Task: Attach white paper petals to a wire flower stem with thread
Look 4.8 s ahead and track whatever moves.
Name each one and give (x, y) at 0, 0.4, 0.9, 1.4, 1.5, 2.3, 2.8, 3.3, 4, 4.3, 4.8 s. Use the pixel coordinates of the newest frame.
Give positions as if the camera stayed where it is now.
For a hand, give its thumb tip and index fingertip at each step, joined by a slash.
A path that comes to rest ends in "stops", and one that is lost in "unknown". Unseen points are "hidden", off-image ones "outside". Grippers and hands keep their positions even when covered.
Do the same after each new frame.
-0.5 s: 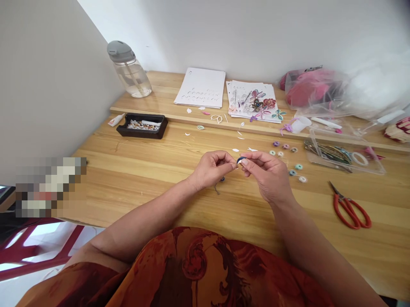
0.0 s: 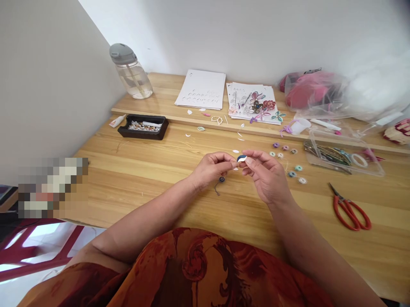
wire stem with blue-wrapped white petal: (241, 159) (240, 155) (242, 155) (237, 150) (237, 150) (237, 151) (237, 153) (237, 154) (236, 160) (238, 170) (244, 170)
left hand: (239, 164)/(235, 165) (240, 160)/(234, 163) (241, 162)/(235, 163) (236, 156)/(232, 158) (236, 156)/(232, 158) (236, 157)/(232, 159) (237, 157)/(232, 160) (239, 158)/(233, 161) (232, 163)/(231, 166) (228, 170)/(231, 177) (237, 171)/(237, 173)
right hand: (245, 159)/(244, 153) (236, 169)/(237, 153) (233, 166)/(236, 164) (235, 165)/(237, 168) (236, 164)/(238, 167) (239, 166)/(235, 166) (245, 165)/(239, 160) (240, 165)/(236, 165) (242, 165)/(237, 164) (240, 167)/(236, 168) (238, 166)/(241, 165)

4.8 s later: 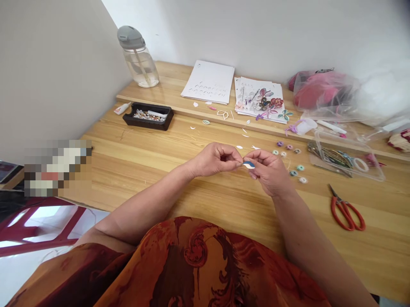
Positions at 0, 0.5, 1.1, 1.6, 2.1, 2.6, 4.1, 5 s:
wire stem with blue-wrapped white petal: (248, 165) (238, 163) (239, 159) (243, 151) stops
left hand: (241, 165)/(240, 167) (233, 161)/(234, 168) (230, 157)/(232, 162) (234, 151)/(236, 155) (241, 153)/(236, 154) (241, 152)/(236, 154) (237, 155)/(235, 157) (239, 155)/(235, 157)
right hand: (243, 160)/(245, 160) (244, 162)/(242, 162) (241, 163)/(242, 166) (238, 163)/(242, 166) (235, 165)/(236, 164) (232, 164)/(238, 170) (257, 148)/(251, 157) (257, 149)/(253, 156)

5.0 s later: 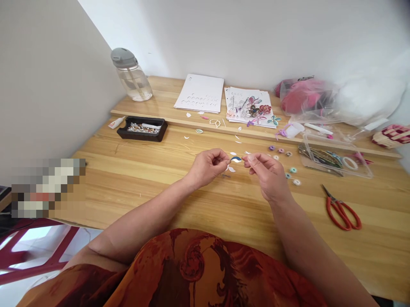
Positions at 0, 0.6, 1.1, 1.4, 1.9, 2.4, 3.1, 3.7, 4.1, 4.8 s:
wire stem with blue-wrapped white petal: (235, 159) (234, 167) (236, 166) (236, 166) (236, 166) (234, 170) (235, 171) (234, 170) (234, 169) (236, 168)
left hand: (232, 162)/(228, 164) (232, 169)/(230, 171) (237, 166)/(232, 168) (234, 169)/(232, 166) (235, 168)/(231, 167) (236, 168)/(230, 169) (238, 166)/(231, 166) (235, 166)/(229, 166) (235, 165)/(229, 166) (236, 169)/(232, 170)
right hand: (248, 155)/(245, 162) (234, 166)/(235, 167) (236, 166)/(238, 168) (236, 165)/(238, 168) (238, 164)/(241, 167) (233, 172)/(236, 176) (235, 170)/(239, 174) (233, 171)/(236, 173) (233, 169)/(237, 172) (235, 167)/(239, 171)

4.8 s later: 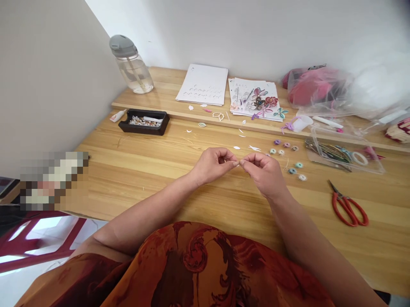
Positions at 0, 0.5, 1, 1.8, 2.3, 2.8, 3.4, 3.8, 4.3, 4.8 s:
left hand: (240, 163)/(236, 164) (241, 159)/(239, 160) (239, 158)/(235, 158) (243, 162)/(237, 159) (232, 161)/(237, 164) (241, 160)/(235, 163) (243, 164)/(238, 166) stops
right hand: (239, 161)/(243, 165) (248, 156)/(250, 162) (239, 163)/(245, 169) (240, 165)/(245, 171) (242, 163)/(246, 169) stops

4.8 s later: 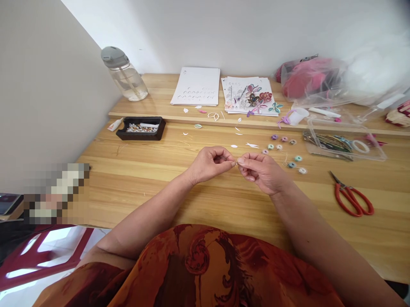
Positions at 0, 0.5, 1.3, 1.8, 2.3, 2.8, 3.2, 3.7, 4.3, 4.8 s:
left hand: (237, 164)/(232, 164) (237, 163)/(233, 164) (233, 163)/(234, 166) (233, 163)/(231, 165) (230, 161)/(232, 166) (233, 161)/(229, 165) (230, 163)/(230, 168) (232, 164)/(228, 166) (229, 161)/(230, 164) (232, 161)/(228, 163)
right hand: (237, 160)/(244, 167) (237, 160)/(244, 167) (239, 152)/(238, 168) (236, 161)/(237, 166) (236, 155)/(238, 166) (239, 161)/(233, 164) (234, 159)/(240, 168) (238, 162)/(233, 166) (233, 160)/(236, 163) (234, 160)/(233, 160)

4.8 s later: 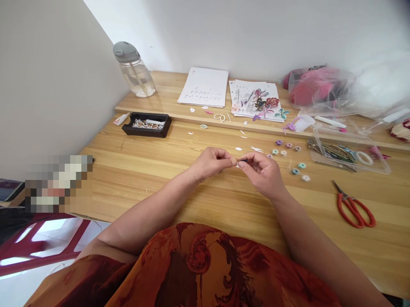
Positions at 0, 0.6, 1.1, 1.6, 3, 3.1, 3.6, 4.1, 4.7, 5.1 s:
wire stem with blue-wrapped white petal: (241, 160) (243, 161) (248, 160) (244, 165) (246, 160) (246, 160) (246, 159) (254, 158) stops
left hand: (238, 163)/(234, 165) (240, 160)/(236, 165) (239, 160)/(235, 160) (235, 164)/(235, 165) (241, 165)/(246, 165) (240, 163)/(244, 164) (238, 158)/(236, 160) (245, 157)/(240, 163) (242, 161)/(240, 159) (244, 162)/(238, 164)
right hand: (240, 163)/(239, 163) (240, 162)/(242, 164) (242, 159)/(244, 163) (241, 167)/(239, 166) (247, 156)/(249, 160) (249, 156)/(249, 162) (246, 158)/(248, 162) (246, 158)/(247, 160) (249, 161)/(247, 161) (245, 161)/(245, 162)

